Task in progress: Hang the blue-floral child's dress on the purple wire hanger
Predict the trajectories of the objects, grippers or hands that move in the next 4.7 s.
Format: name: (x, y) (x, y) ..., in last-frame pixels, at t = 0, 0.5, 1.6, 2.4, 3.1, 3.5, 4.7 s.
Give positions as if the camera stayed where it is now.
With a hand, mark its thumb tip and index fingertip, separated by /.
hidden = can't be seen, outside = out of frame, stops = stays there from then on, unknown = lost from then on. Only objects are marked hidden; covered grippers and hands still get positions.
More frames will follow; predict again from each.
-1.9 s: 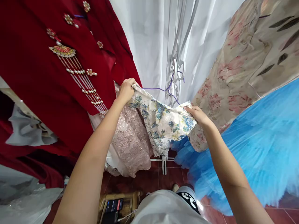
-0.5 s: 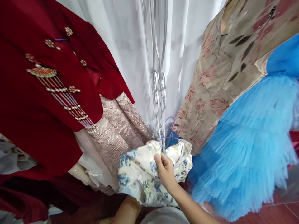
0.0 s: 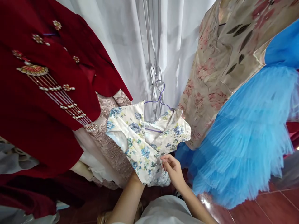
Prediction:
blue-floral child's dress: (147, 143) (151, 136) (160, 135) (159, 131) (156, 128) (154, 135) (189, 172)

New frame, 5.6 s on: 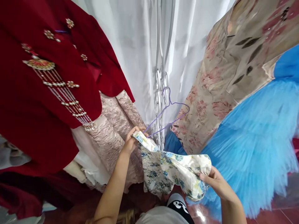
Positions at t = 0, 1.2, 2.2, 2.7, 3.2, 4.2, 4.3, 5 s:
blue-floral child's dress: (172, 171) (162, 141) (157, 148) (155, 152) (157, 139) (164, 138) (165, 139) (171, 145)
purple wire hanger: (169, 113) (167, 109) hidden hidden (163, 110) stops
left hand: (142, 134)/(138, 135) (139, 119)/(138, 119) unknown
right hand: (199, 173)/(193, 164) (192, 117)/(196, 121) (162, 158)/(158, 148) (179, 164)/(178, 158) (165, 151)/(166, 150) (166, 145)/(168, 151) (166, 137)/(167, 142) (169, 120)/(168, 123)

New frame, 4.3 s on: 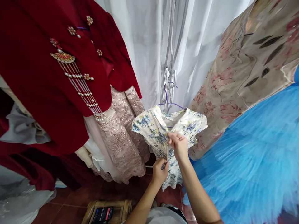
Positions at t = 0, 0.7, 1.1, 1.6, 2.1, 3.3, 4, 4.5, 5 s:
blue-floral child's dress: (167, 137) (172, 142) (172, 140) (163, 132) (164, 137) (183, 189) (183, 171) (165, 158) (169, 140)
left hand: (168, 162)/(167, 167) (164, 122)/(166, 116) (169, 115)/(170, 116) (137, 103)/(136, 105) (133, 137)/(136, 135) (182, 174)/(180, 162) (157, 162)/(152, 161) (143, 129)/(142, 131) (152, 131)/(152, 130)
right hand: (168, 134)/(169, 139) (172, 118)/(172, 122) (170, 121)/(171, 124) (166, 140)/(167, 143) (166, 143)/(166, 147) (187, 156)/(184, 161) (200, 149)/(197, 153) (184, 154)/(183, 154) (193, 117)/(197, 111)

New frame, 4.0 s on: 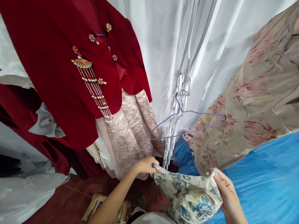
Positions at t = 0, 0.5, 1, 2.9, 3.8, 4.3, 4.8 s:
blue-floral child's dress: (189, 194) (170, 174) (176, 154) (177, 152) (153, 186) (160, 152) (166, 145)
purple wire hanger: (185, 122) (185, 122) (185, 122) (172, 117) hidden hidden (179, 121)
left hand: (161, 174)/(155, 172) (150, 137)/(148, 139) (159, 141)/(159, 140) (140, 124)/(141, 123) unknown
right hand: (213, 172)/(208, 176) (193, 174)/(191, 172) (207, 130)/(213, 123) (211, 129)/(198, 127) (173, 189)/(164, 175) (195, 168)/(189, 167) (168, 159)/(168, 158)

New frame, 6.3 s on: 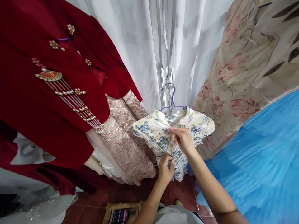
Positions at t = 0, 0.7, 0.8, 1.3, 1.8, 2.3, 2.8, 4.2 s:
blue-floral child's dress: (171, 136) (165, 139) (166, 138) (164, 133) (177, 150) (193, 193) (200, 168) (178, 145)
purple wire hanger: (173, 108) (173, 108) (173, 108) (173, 108) (173, 108) (173, 108) (173, 108) (186, 104)
left hand: (172, 160)/(173, 164) (168, 120)/(169, 123) (169, 119)/(170, 122) (127, 103)/(130, 109) (147, 141)/(152, 143) (197, 185)/(193, 173) (177, 166)/(172, 173) (152, 107)/(155, 107)
right hand: (169, 129)/(167, 133) (170, 124)/(170, 131) (170, 123)/(170, 130) (165, 144)/(166, 150) (172, 161)/(173, 154) (198, 175)/(194, 178) (204, 120)/(200, 121) (220, 116)/(216, 124)

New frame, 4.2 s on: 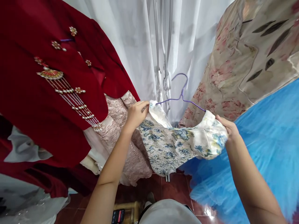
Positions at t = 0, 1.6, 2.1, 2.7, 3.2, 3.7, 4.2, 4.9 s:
blue-floral child's dress: (174, 142) (159, 145) (156, 138) (169, 137) (174, 143) (172, 147) (154, 130) (156, 167)
purple wire hanger: (180, 104) hidden (164, 111) stops
right hand: (212, 115)/(209, 123) (169, 158)/(170, 154) (158, 153)/(162, 160) (167, 143)/(171, 152) (171, 116)/(173, 120) (168, 121)/(171, 125) (158, 142)/(162, 148) (159, 158)/(159, 161)

